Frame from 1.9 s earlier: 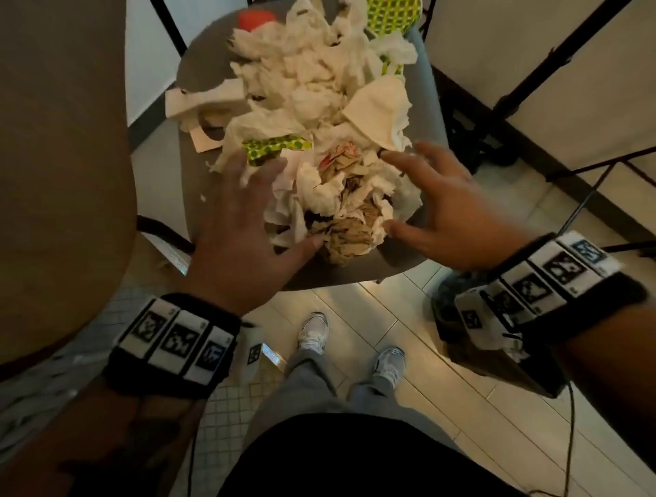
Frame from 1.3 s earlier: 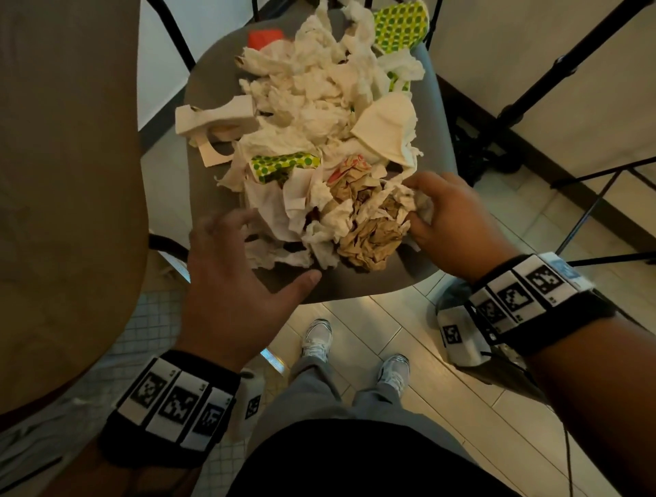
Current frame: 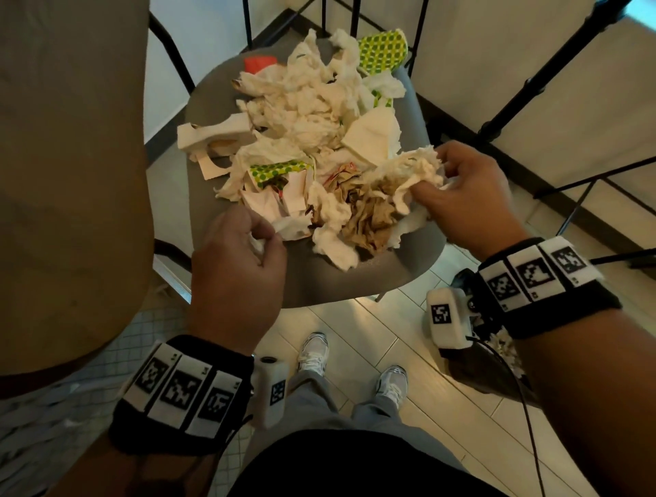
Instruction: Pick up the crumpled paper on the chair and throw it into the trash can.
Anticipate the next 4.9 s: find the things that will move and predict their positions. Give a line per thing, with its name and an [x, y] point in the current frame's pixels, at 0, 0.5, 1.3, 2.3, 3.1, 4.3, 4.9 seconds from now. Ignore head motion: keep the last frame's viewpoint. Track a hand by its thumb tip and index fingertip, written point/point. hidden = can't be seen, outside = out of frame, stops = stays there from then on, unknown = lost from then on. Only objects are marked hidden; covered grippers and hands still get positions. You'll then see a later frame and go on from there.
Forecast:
small white tissue piece: [287, 227] [306, 202] outside [560, 317] hidden hidden hidden
long crumpled white tissue: [412, 172] [447, 150] outside hidden hidden hidden hidden
crumpled white paper wad: [297, 202] [297, 202] [297, 202] [500, 334] [344, 210] hidden hidden
crumpled brown paper ball: [369, 220] [369, 220] [369, 220] [369, 220] [369, 220] [376, 215] [385, 211]
white paper and tissue wad: hidden hidden hidden hidden [324, 210] [306, 197] [296, 192]
left hand: [278, 235]/[267, 235] [288, 214]/[274, 215] [654, 236]/[627, 233] [548, 343]/[525, 312] [453, 329]/[444, 312] [321, 225]/[309, 176] [307, 211]/[292, 173]
right hand: [406, 179]/[417, 171] [441, 154]/[453, 144] outside [556, 368]/[565, 368] [506, 292]/[498, 281] [366, 235]/[372, 193] [374, 227]/[378, 188]

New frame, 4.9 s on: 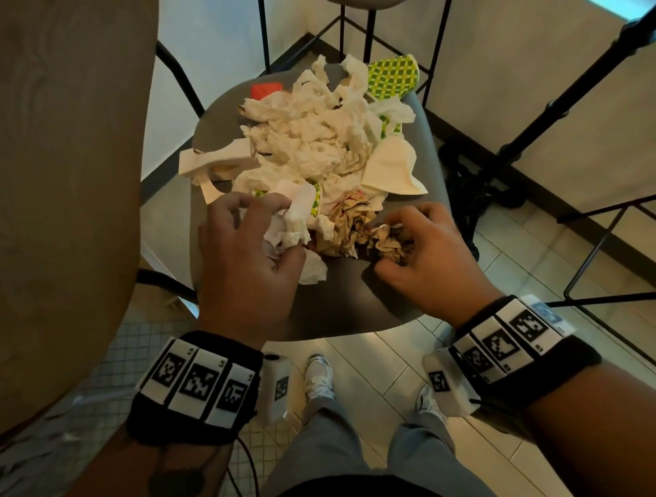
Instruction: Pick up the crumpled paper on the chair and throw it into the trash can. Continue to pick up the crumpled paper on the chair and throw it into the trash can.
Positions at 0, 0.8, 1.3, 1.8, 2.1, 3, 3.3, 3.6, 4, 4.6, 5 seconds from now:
crumpled brown paper ball: [390, 243] outside [633, 436] [537, 389] [556, 374] hidden hidden hidden hidden hidden hidden
crushed green dotted cup with tissue: [308, 193] [308, 193] [308, 193] [308, 193] [308, 193] [308, 193] [308, 193] [308, 193] [310, 196] [317, 181] [488, 211]
flattened white paper cup: [393, 168] [393, 168] [393, 168] [393, 168] [393, 168] [393, 168] [393, 168] [393, 168] [392, 182] [435, 182] [599, 266]
white paper and tissue wad: [291, 223] [520, 338] [594, 375] [532, 367] [550, 359] hidden hidden hidden hidden hidden hidden
right hand: [376, 260]/[381, 218] outside [618, 431]/[622, 431] [558, 390]/[557, 396] [557, 390]/[559, 392] [503, 359]/[498, 338] [407, 211]/[406, 151] [374, 213]/[359, 156] [379, 203]/[375, 154] [419, 191]/[422, 159] [590, 271]/[596, 239]

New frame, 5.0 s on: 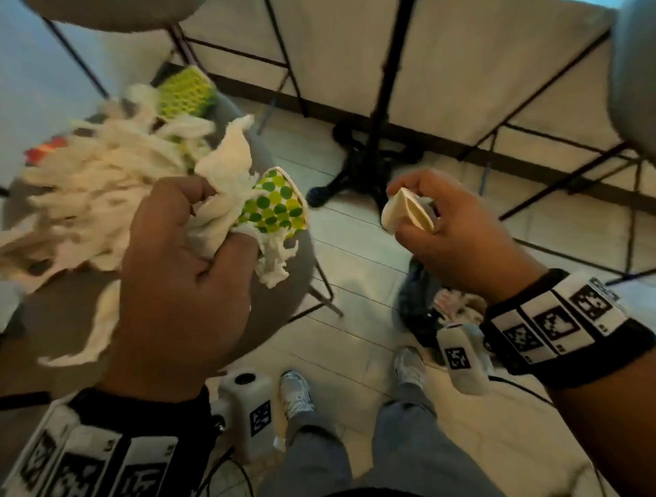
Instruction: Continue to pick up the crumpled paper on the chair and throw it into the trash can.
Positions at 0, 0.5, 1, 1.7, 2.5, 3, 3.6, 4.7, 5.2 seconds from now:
crushed green dotted cup with tissue: [261, 205] [506, 271] [459, 306] [447, 311] stops
flattened white paper cup: [408, 211] [576, 311] [525, 329] [502, 304] hidden hidden hidden hidden hidden
crumpled brown paper with red print: hidden hidden hidden hidden [147, 275] [196, 250] [170, 252] [114, 268] [69, 273]
white tissue bunch with green cup: [184, 138] [184, 138] [184, 138] [184, 138] [184, 138] [166, 155] [160, 165] [181, 178] [178, 173]
left hand: [240, 230]/[222, 198] [523, 269]/[518, 252] [479, 303]/[468, 287] [449, 307]/[433, 286] [133, 320]/[91, 268] [200, 268]/[154, 234] [160, 269]/[133, 244] [114, 281]/[86, 256] [78, 286]/[52, 254]
right hand: [392, 221]/[389, 189] [571, 310]/[569, 295] [519, 315]/[522, 321] [497, 333]/[497, 334] [164, 239]/[158, 186] [158, 213]/[132, 142] [156, 169]/[140, 156] [171, 161]/[167, 156] [170, 152]/[169, 147]

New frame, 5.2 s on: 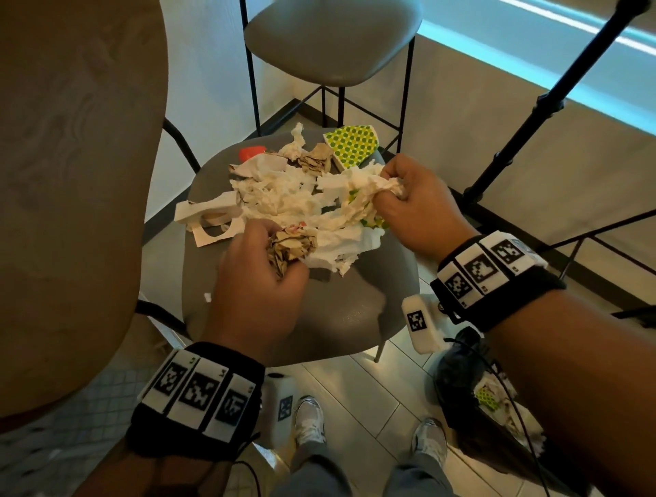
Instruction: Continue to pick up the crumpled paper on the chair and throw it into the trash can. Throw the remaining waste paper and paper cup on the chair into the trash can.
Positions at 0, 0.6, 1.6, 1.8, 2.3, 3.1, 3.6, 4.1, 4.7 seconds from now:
crumpled brown paper with red print: [292, 246] [645, 289] [542, 394] [539, 386] hidden hidden hidden hidden hidden
white tissue bunch with green cup: [359, 200] outside [559, 421] [555, 418] hidden hidden hidden hidden hidden
white cardboard piece with holes: [210, 217] [210, 217] [210, 217] [210, 217] [210, 217] [210, 217] [242, 220] [258, 240] [258, 212]
large white tissue bunch: [279, 197] [279, 197] [279, 197] [279, 197] [279, 197] [279, 197] [295, 214] [296, 226] [323, 182]
left hand: [304, 257]/[289, 230] [637, 307]/[644, 276] [534, 418]/[529, 377] [526, 405]/[515, 371] [503, 372]/[500, 341] [285, 217]/[227, 172] [262, 231]/[238, 210] [277, 244]/[252, 234] [290, 214]/[254, 198]
right hand: [375, 187]/[374, 184] outside [565, 439]/[585, 432] [566, 448]/[566, 443] [505, 352]/[500, 342] [301, 233]/[305, 187] [326, 226]/[321, 217] [301, 252]/[295, 226] [342, 174]/[344, 170]

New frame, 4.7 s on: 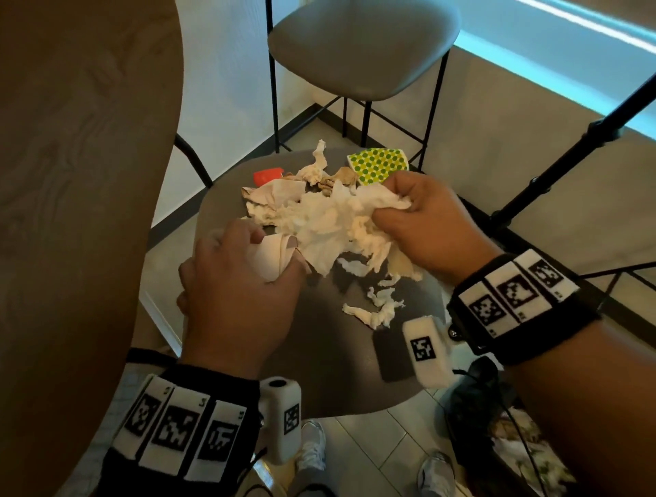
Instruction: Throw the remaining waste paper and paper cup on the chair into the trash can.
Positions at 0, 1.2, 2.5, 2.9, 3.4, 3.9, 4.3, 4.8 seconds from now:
white cardboard piece with holes: [272, 254] [575, 450] hidden hidden hidden hidden hidden hidden
large white tissue bunch: [348, 223] outside [532, 442] stops
twisted white tissue wad: hidden hidden [302, 252] [302, 252] [309, 230] [371, 268] [606, 401] [602, 465]
small white tissue scrap: [374, 309] [374, 309] [374, 309] [374, 309] [367, 285] [465, 310] outside outside
left hand: [308, 260]/[268, 238] [619, 467]/[598, 449] [556, 418]/[542, 385] [330, 285]/[291, 234] [318, 251]/[316, 231] [373, 282]/[370, 278] [609, 417]/[618, 422] [600, 474]/[606, 474]
right hand: [370, 214]/[373, 209] outside [569, 395]/[552, 379] [361, 348]/[392, 282] [360, 303]/[354, 295] [441, 313]/[444, 308] outside outside

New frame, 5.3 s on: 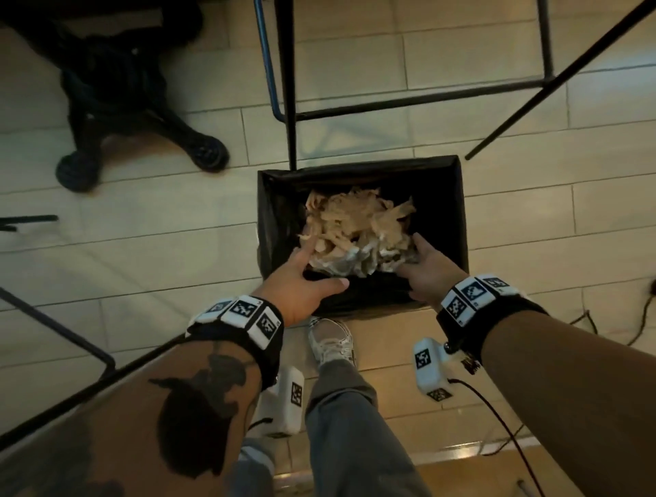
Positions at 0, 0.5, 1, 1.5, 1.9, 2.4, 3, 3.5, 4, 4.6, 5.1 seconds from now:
red cup with white paper: hidden hidden hidden hidden hidden hidden outside [324, 241] [262, 204] hidden hidden
flattened green patterned paper cup: hidden hidden hidden hidden hidden hidden [379, 247] [403, 253] [367, 233] hidden hidden
left hand: [354, 280]/[319, 229] outside/[79, 403] unknown
right hand: [390, 261]/[411, 229] [304, 347]/[303, 336] unknown

